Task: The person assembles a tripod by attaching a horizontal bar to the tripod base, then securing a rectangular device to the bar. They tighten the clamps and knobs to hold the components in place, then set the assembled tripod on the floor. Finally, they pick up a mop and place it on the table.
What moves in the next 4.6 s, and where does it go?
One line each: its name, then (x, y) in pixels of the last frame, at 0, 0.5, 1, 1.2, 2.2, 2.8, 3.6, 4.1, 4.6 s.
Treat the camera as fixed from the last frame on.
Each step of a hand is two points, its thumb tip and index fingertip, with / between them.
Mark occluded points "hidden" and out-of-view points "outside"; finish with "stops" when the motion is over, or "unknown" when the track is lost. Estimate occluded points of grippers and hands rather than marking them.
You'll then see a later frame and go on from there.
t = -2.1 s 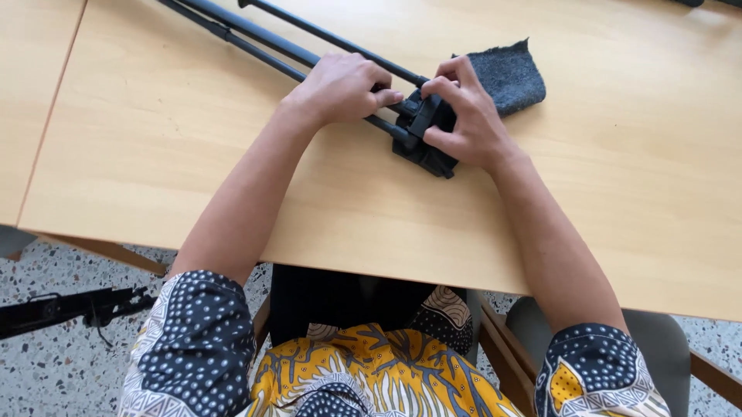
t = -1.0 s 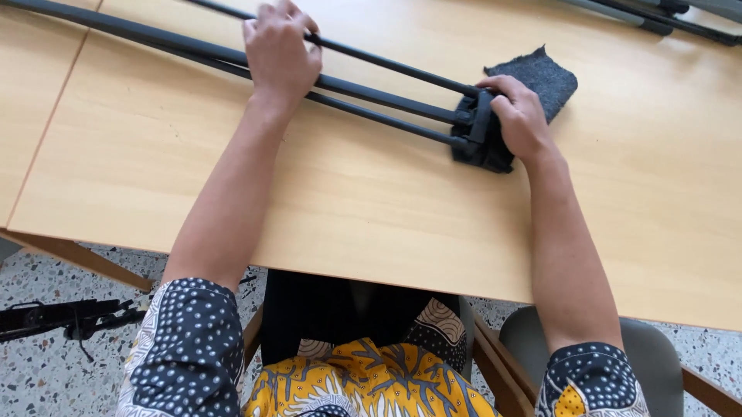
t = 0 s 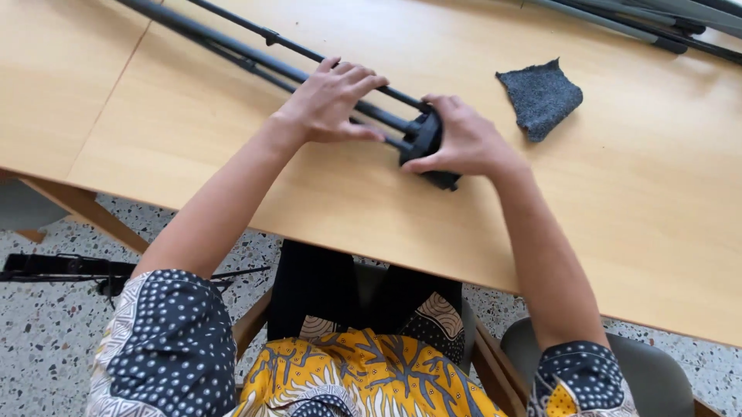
black folding tripod stand: (261, 58) (326, 30) (367, 47) (375, 45) (372, 64) (375, 85) (374, 86) (375, 85) (420, 66)
left hand: (384, 139)/(385, 81) (359, 66)/(388, 23) (339, 50)/(331, 44) (353, 53)/(346, 47) (379, 54)/(364, 48) (373, 63)/(355, 69) (379, 67)/(359, 69) (379, 67)/(357, 68) (167, 2)/outside
right hand: (406, 171)/(423, 100) (505, 118)/(513, 55) (578, 127)/(566, 91) (596, 116)/(579, 98) (431, 82)/(455, 86) (432, 92)/(458, 97) (413, 82)/(418, 74) (407, 85)/(424, 83) (463, 86)/(493, 92)

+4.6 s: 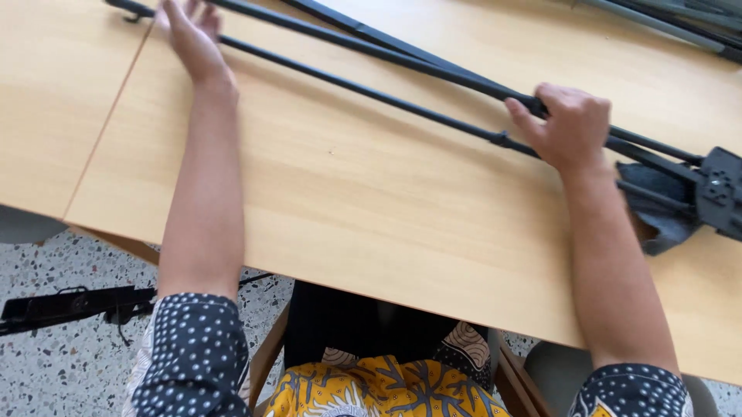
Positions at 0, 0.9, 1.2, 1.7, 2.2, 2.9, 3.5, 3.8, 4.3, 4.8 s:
black folding tripod stand: (458, 79) (535, 88) (595, 119) (612, 136) (619, 142) (608, 150) (595, 144) (586, 141) (601, 137) (595, 132)
left hand: (166, 2)/outside outside (335, 70)/(341, 49) (372, 97)/(389, 88) (360, 96)/(348, 110) (342, 88)/(349, 81) (323, 54)/(328, 48) (297, 37)/(300, 37) (259, 9)/(273, 9) (267, 54)/(279, 53)
right hand: (507, 103)/(540, 110) (521, 106)/(544, 77) (493, 102)/(512, 90) (463, 112)/(484, 116) (453, 119)/(471, 119) (473, 124)/(480, 119) (464, 110)/(472, 104) (475, 115)/(489, 98) (498, 117)/(519, 121) (489, 73)/(508, 74)

